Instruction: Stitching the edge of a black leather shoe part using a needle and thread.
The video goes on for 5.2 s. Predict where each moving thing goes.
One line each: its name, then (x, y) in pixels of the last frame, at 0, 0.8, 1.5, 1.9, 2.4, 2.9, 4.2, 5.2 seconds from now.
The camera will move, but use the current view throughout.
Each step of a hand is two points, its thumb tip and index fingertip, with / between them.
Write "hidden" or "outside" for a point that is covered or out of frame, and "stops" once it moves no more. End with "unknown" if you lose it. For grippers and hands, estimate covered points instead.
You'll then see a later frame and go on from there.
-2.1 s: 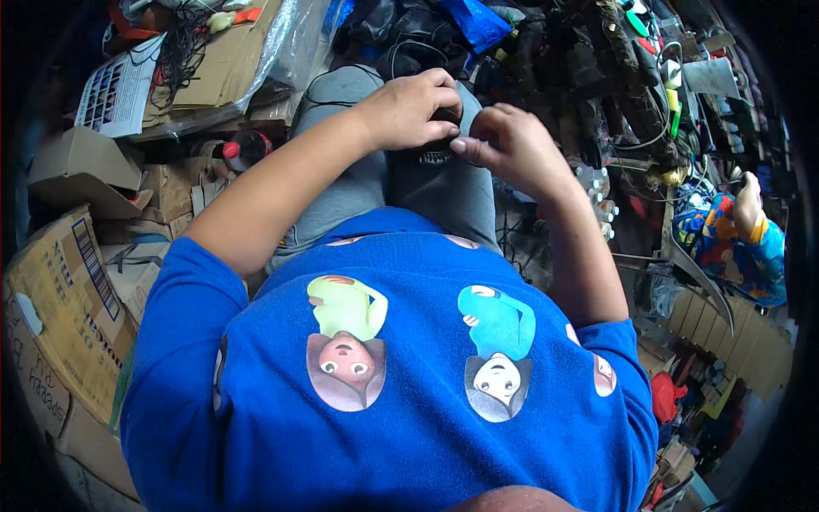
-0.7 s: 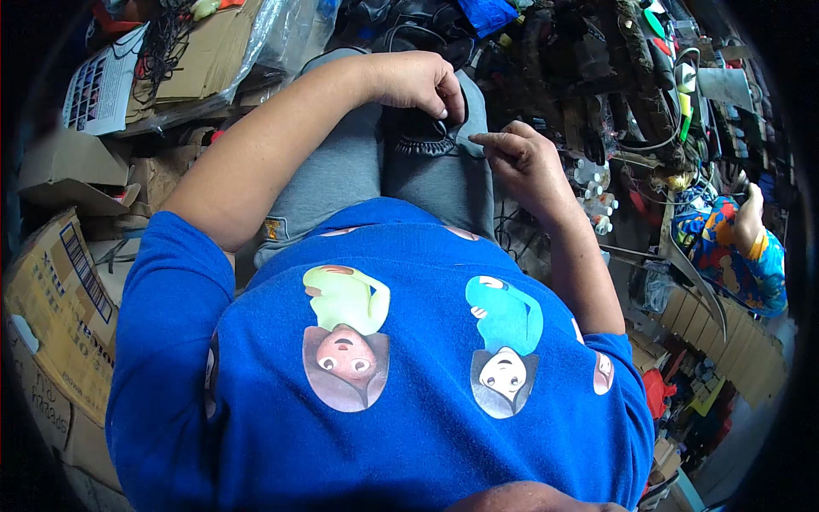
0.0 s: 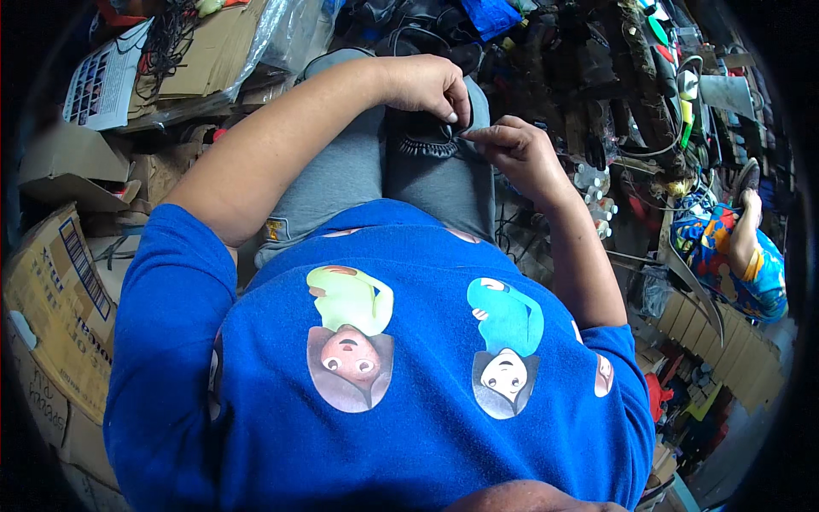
black leather shoe upper: (422, 125) (433, 105) (433, 105) (433, 105) (433, 105) (436, 102) (441, 95) (436, 93)
black stitching thread: (466, 147) (431, 112) (394, 120) (417, 128) (434, 130) (462, 160) (310, 88) (472, 129)
steel sewing needle: (457, 136) (450, 139) (445, 139) (444, 140) (447, 138) (448, 140) (439, 142) hidden
steel sewing needle: hidden hidden hidden hidden (436, 130) (435, 135) (444, 148) hidden
left hand: (448, 125)/(460, 126) (378, 110)/(410, 100) (349, 102)/(356, 96) (387, 133)/(394, 126) (404, 129)/(418, 125) (401, 129)/(415, 125) (433, 141)/(430, 133) (421, 133)/(423, 130)
right hand: (483, 153)/(469, 137) (474, 170)/(459, 147) (475, 173)/(456, 149) (475, 171)/(457, 147) (482, 165)/(459, 145) (478, 154)/(457, 142) (449, 146)/(452, 142) (500, 126)/(503, 113)

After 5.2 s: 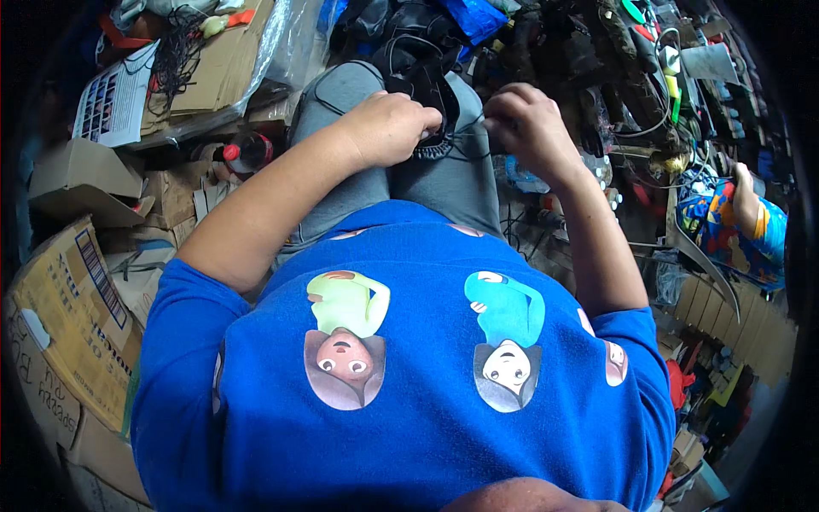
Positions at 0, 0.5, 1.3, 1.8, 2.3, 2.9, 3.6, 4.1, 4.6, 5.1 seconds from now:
black leather shoe upper: (430, 95) (430, 106) (431, 84) (431, 85) (431, 85) (431, 133) (426, 136) (424, 138) (420, 100) (420, 100)
black stitching thread: (468, 127) (395, 127) (474, 133) (476, 151) (357, 106) (458, 126) (452, 133) (447, 134) (473, 133) (474, 142)
left hand: (420, 134)/(421, 131) (339, 122)/(346, 119) (456, 128)/(450, 117) (449, 127)/(455, 133) (112, 112)/(108, 105) (441, 125)/(440, 113) (428, 129)/(447, 128) (431, 133)/(439, 123) (339, 155)/(347, 141) (336, 128)/(323, 126)
right hand: (494, 120)/(496, 108) (497, 146)/(493, 141) (494, 159)/(488, 156) (553, 90)/(525, 100) (601, 207)/(602, 200) (470, 128)/(468, 120) (472, 142)/(458, 134) (469, 140)/(458, 134) (638, 157)/(610, 123) (498, 161)/(504, 169)

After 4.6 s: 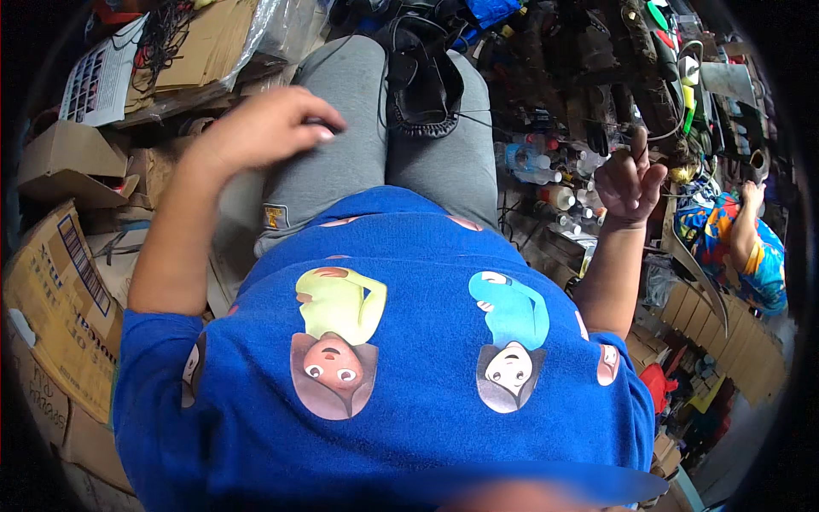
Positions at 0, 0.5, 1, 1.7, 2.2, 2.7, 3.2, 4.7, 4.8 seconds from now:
black leather shoe upper: (424, 84) (424, 84) (424, 84) (412, 91) (421, 103) (431, 141) (421, 130) (420, 119) (424, 100)
black stitching thread: (479, 123) (476, 130) (355, 94) (299, 75) (299, 75) (461, 158) (463, 181) (457, 166) (428, 116)
left hand: (331, 136)/(340, 121) (330, 107)/(316, 105) (291, 20)/(282, 58) (393, 159)/(383, 137) (416, 63)/(408, 34) (452, 132)/(446, 109) (444, 125)/(451, 120) (425, 101)/(449, 96) (388, 72)/(426, 64)
right hand: (647, 164)/(622, 126) (499, 150)/(503, 158) (522, 166)/(521, 169) (474, 85)/(473, 80) (438, 143)/(469, 123) (474, 176)/(497, 177) (487, 164)/(472, 143) (464, 140)/(462, 127) (468, 150)/(460, 134)

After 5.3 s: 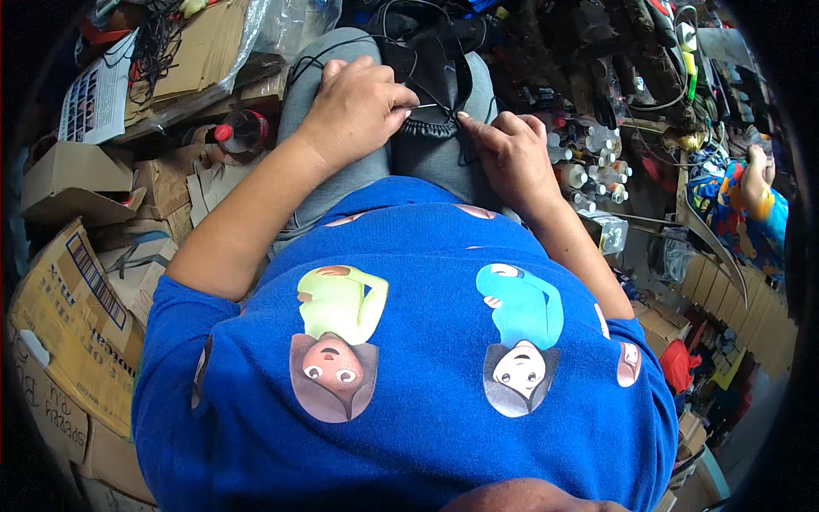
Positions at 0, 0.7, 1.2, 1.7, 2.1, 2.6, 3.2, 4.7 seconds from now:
black stitching thread: (433, 101) (465, 145) (239, 49) (325, 66) (411, 97) (475, 141) (477, 140) (320, 83)
steel sewing needle: hidden (429, 111) (418, 110) (407, 110) (398, 110) (438, 111) (441, 111) (459, 117)
steel sewing needle: (454, 116) (453, 113) (449, 114) (447, 113) (449, 115) (453, 115) (453, 114) (436, 110)
left hand: (400, 112)/(412, 103) (401, 107)/(412, 100) (113, 23)/outside unknown
right hand: (483, 141)/(462, 120) (485, 145)/(463, 118) (484, 141)/(460, 120) (482, 138)/(461, 120) (476, 138)/(461, 122) (488, 125)/(464, 114) (481, 123)/(462, 113) (462, 122)/(459, 109)

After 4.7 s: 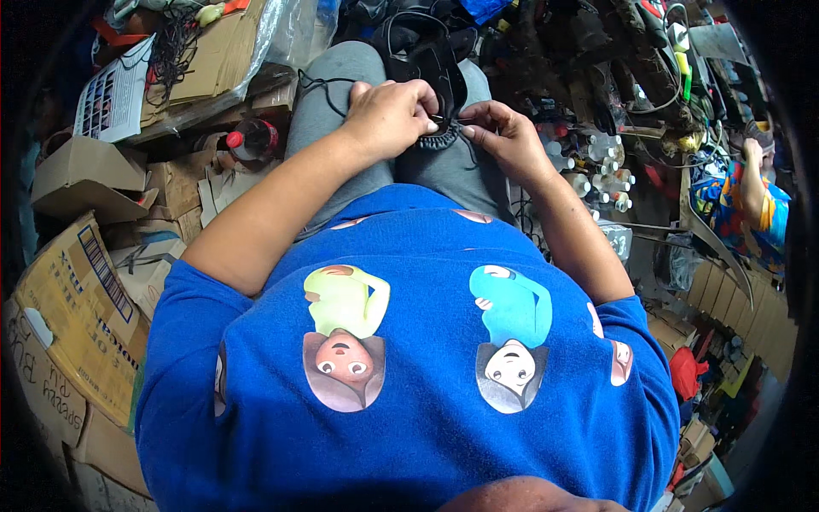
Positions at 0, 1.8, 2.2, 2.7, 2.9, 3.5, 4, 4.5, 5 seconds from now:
black leather shoe upper: (438, 84) (422, 87) (422, 87) (422, 87) (435, 102) (428, 120) (428, 122) (426, 120) (423, 90)
black stitching thread: (328, 92) (380, 113) (483, 149) (353, 114) (473, 125) (457, 118) (454, 119) (450, 114) (476, 114)
left hand: (430, 126)/(427, 114) (312, 112)/(324, 108) (448, 171)/(436, 175) (234, 107)/(231, 94) (428, 113)/(442, 88) (443, 110)/(445, 105) (429, 114)/(454, 112) (437, 110)/(450, 103) (387, 140)/(394, 116)
right hand: (463, 130)/(459, 117) (528, 125)/(518, 118) (480, 106)/(476, 114) (594, 177)/(589, 166) (504, 125)/(498, 112) (472, 125)/(464, 115) (480, 131)/(464, 123) (480, 118)/(461, 116) (549, 111)/(534, 114)

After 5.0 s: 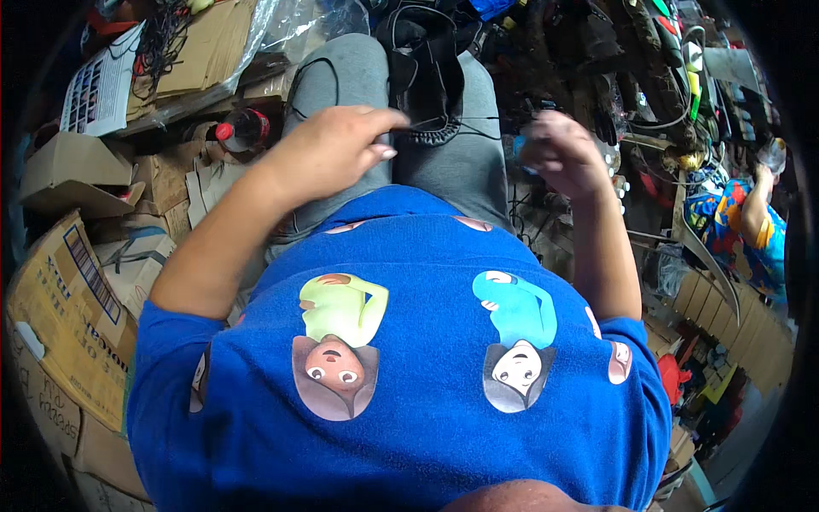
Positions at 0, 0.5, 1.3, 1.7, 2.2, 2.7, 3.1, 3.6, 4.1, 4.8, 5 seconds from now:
black leather shoe upper: (426, 90) (426, 90) (424, 90) (410, 105) (449, 98) (436, 121) (428, 116) (426, 108) stops
black stitching thread: (479, 120) (478, 131) (488, 182) (488, 182) (488, 182) (470, 134) (482, 139) (490, 161) stops
steel sewing needle: hidden hidden hidden hidden hidden hidden (501, 126) (469, 119) (469, 120) (462, 118) (459, 119)
left hand: (384, 142)/(393, 117) outside/(333, 38) (415, 154)/(414, 127) (400, 93)/(399, 71) (441, 95)/(443, 74) (461, 108)/(464, 83) (458, 108)/(455, 94) (444, 101)/(459, 104) stops
right hand: (556, 123)/(539, 124) (519, 159)/(531, 165) (451, 93)/(460, 52) (437, 124)/(447, 106) (459, 121)/(480, 110) (478, 141)/(493, 145) (525, 144)/(517, 132) (499, 139)/(481, 120) (498, 137)/(483, 120) (492, 130)/(476, 115) (489, 134)/(473, 119)

